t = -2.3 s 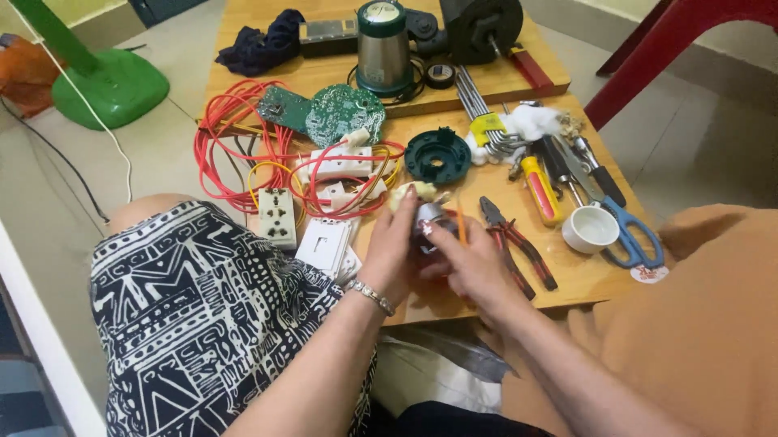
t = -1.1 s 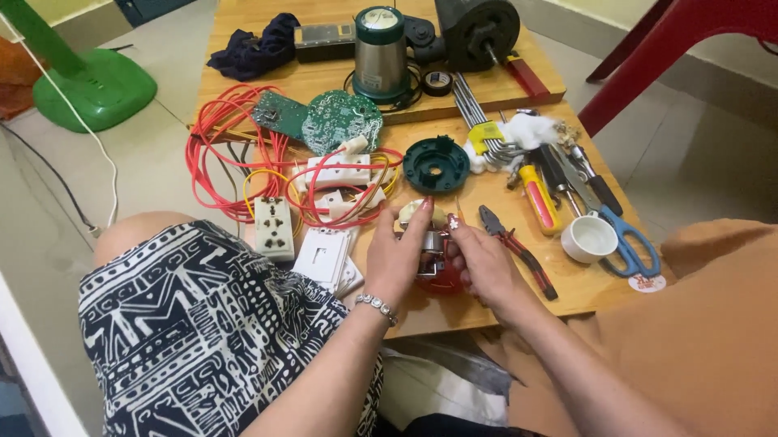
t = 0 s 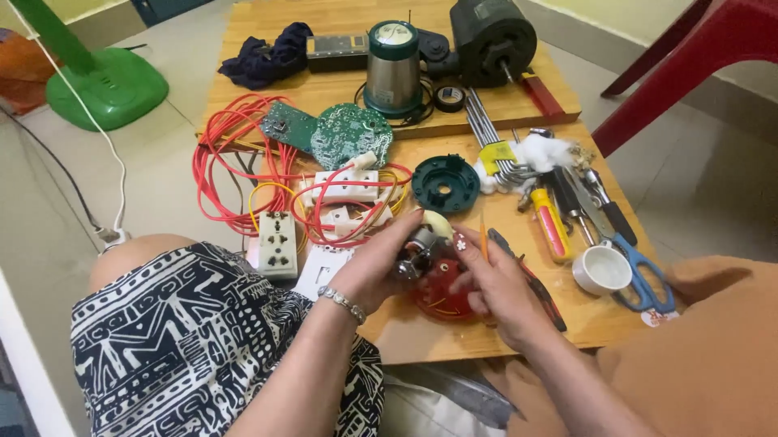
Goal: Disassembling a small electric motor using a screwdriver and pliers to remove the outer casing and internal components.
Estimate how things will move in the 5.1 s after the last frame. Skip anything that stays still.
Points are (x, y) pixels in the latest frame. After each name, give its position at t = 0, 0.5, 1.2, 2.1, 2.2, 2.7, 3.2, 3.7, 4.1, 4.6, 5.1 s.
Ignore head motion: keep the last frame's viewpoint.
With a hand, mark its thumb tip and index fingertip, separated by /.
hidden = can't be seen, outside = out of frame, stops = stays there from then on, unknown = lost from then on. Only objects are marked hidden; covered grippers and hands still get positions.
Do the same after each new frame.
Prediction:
small electric motor with cream plastic end: (422, 244) (434, 256) (462, 234) (401, 216) (400, 214) (398, 223) (386, 223) (400, 217) (413, 224) (409, 215) (405, 217)
thin orange screwdriver: (484, 243) (485, 275) (489, 286) (474, 282) (475, 282) (468, 272) (492, 266) (498, 255) (497, 266) (499, 266) (462, 263)
round red dish of small parts: (447, 286) (447, 286) (447, 286) (447, 286) (447, 286) (447, 286) (447, 286) (447, 286) (460, 278) (453, 271) (457, 277)
left hand: (434, 204)/(426, 220) (414, 192)/(435, 236) (446, 223)/(448, 210) (380, 193)/(399, 205) (375, 194)/(397, 206) (385, 193)/(401, 210) (388, 198)/(389, 214) (404, 210)/(395, 216) (442, 218)/(412, 210) (410, 199)/(396, 207) (423, 211)/(391, 210)
right hand: (458, 241)/(455, 240) (459, 238)/(449, 242) (487, 232)/(466, 245) (464, 237)/(440, 246) (458, 246)/(441, 247) (459, 277)/(457, 242) (480, 281)/(489, 266) (491, 267)/(495, 256) (492, 280)/(493, 257) (481, 273)/(498, 255) (468, 278)/(469, 262)

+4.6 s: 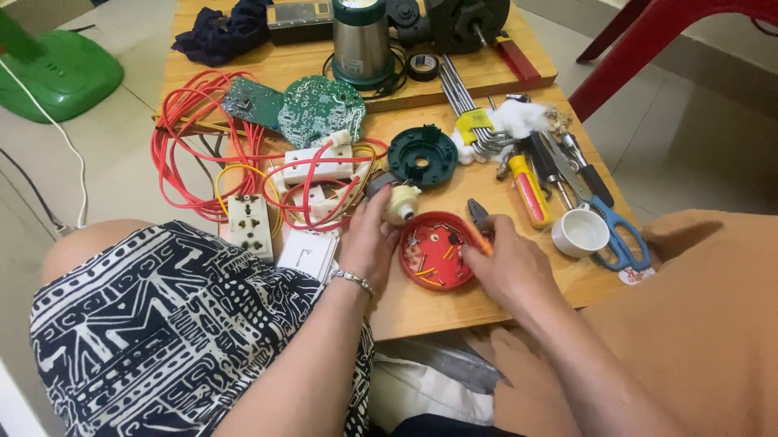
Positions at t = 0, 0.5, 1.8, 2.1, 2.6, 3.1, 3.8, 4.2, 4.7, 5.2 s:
thin orange screwdriver: (485, 244) (448, 243) (450, 241) (446, 236) (447, 235) (447, 237) (443, 242) (446, 238) (448, 249) (445, 234)
left hand: (392, 180)/(379, 190) (406, 191)/(374, 193) (408, 204)/(374, 202) (411, 206)/(390, 193) (414, 204)/(394, 192) (413, 207)/(393, 195) (410, 199)/(372, 201) (411, 206)/(391, 193) (410, 203)/(384, 195) (415, 203)/(368, 204)
right hand: (467, 252)/(483, 233) (455, 257)/(455, 242) (451, 239)/(438, 238) (452, 243)/(439, 233) (454, 254)/(447, 236) (447, 254)/(445, 233) (450, 251)/(439, 231) (453, 255)/(438, 224) (449, 238)/(436, 235) (454, 250)/(448, 236)

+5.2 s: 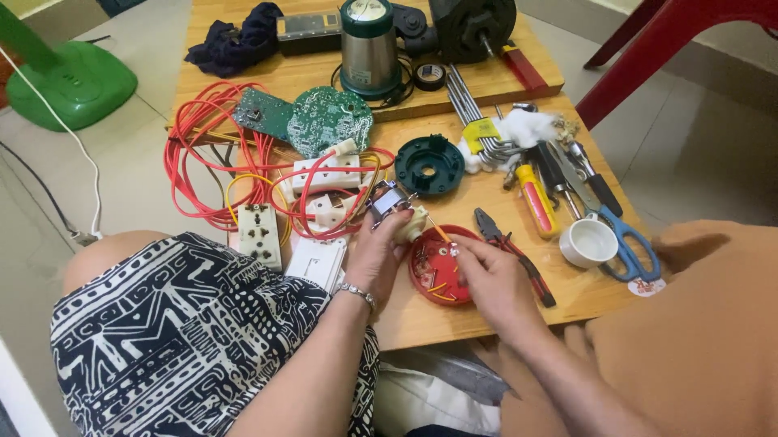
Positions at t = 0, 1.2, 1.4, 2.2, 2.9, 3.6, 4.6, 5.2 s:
left hand: (417, 209)/(370, 211) (415, 213)/(391, 204) (414, 211)/(385, 203) (410, 213)/(387, 204) (412, 211)/(390, 203) (415, 210)/(387, 202) (412, 211)/(383, 204) (414, 210)/(379, 209)
right hand: (456, 256)/(450, 242) (457, 251)/(450, 241) (449, 241)/(438, 251) (453, 260)/(448, 243) (445, 262)/(448, 242) (444, 260)/(448, 242) (456, 251)/(452, 239) (461, 248)/(449, 256)

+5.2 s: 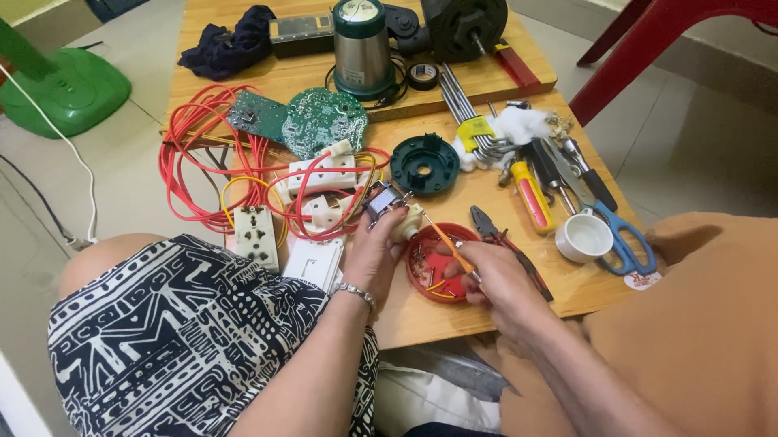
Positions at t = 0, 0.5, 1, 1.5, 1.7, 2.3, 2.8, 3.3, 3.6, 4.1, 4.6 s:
small electric motor with cream plastic end: (391, 208) (392, 207) (394, 207) (393, 208) (394, 209) (395, 208) (411, 211) (411, 209) (403, 208) (401, 214) (392, 211)
thin orange screwdriver: (450, 245) (452, 244) (452, 244) (448, 241) (447, 241) (469, 242) (471, 227) (474, 225) (468, 227) (467, 231) (485, 235)
left hand: (411, 208)/(376, 208) (408, 208)/(387, 200) (412, 209)/(383, 201) (409, 211)/(389, 203) (410, 214)/(389, 205) (418, 211)/(397, 201) (440, 230)/(416, 205) (443, 229)/(420, 205) (435, 218)/(412, 206) (400, 195)/(395, 203) (370, 199)/(389, 203)
right hand: (458, 246)/(446, 254) (462, 247)/(454, 245) (460, 248)/(449, 246) (458, 255)/(453, 243) (461, 260)/(456, 244) (458, 257)/(462, 245) (449, 239)/(447, 237) (451, 240)/(449, 236) (451, 248)/(452, 246) (452, 250)/(454, 245) (477, 253)/(483, 236)

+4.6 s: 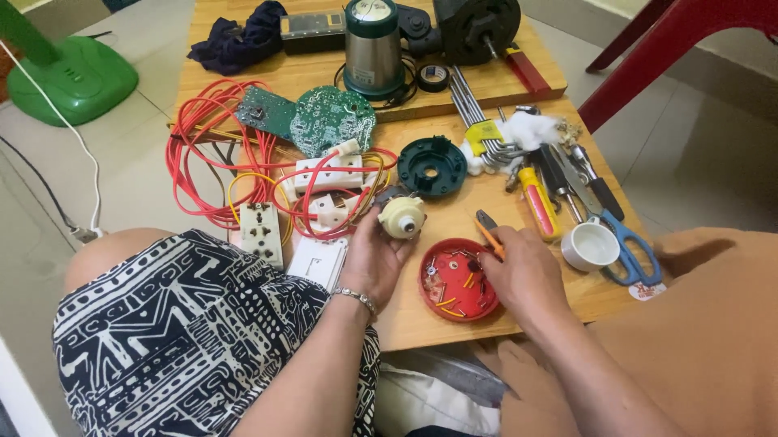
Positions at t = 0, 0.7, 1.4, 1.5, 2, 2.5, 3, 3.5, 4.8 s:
thin orange screwdriver: (491, 240) (478, 251) (456, 248) (453, 253) stops
round red dish of small parts: (461, 279) (445, 270) (448, 263) stops
left hand: (377, 200)/(395, 204) (391, 199)/(397, 205) (388, 193)/(392, 197) (390, 192)/(396, 196) (391, 193)/(395, 204) (391, 196)/(392, 205) (395, 193)/(383, 206) (396, 196)/(394, 202) (393, 189)/(381, 207)
right hand: (482, 257)/(489, 241) (478, 262)/(480, 243) (472, 271)/(465, 255) (470, 270)/(460, 254) (472, 257)/(462, 247) (471, 257)/(461, 248) (467, 258)/(458, 250) (462, 262)/(456, 255) (462, 266)/(461, 256)

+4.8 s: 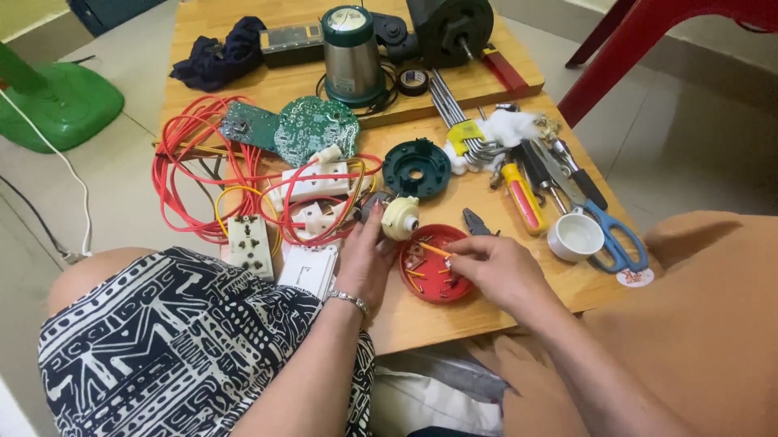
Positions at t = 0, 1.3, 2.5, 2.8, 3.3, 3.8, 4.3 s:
right hand: (451, 265)/(450, 255) (462, 265)/(453, 253) (452, 254)/(456, 270) (456, 263)/(460, 260) stops

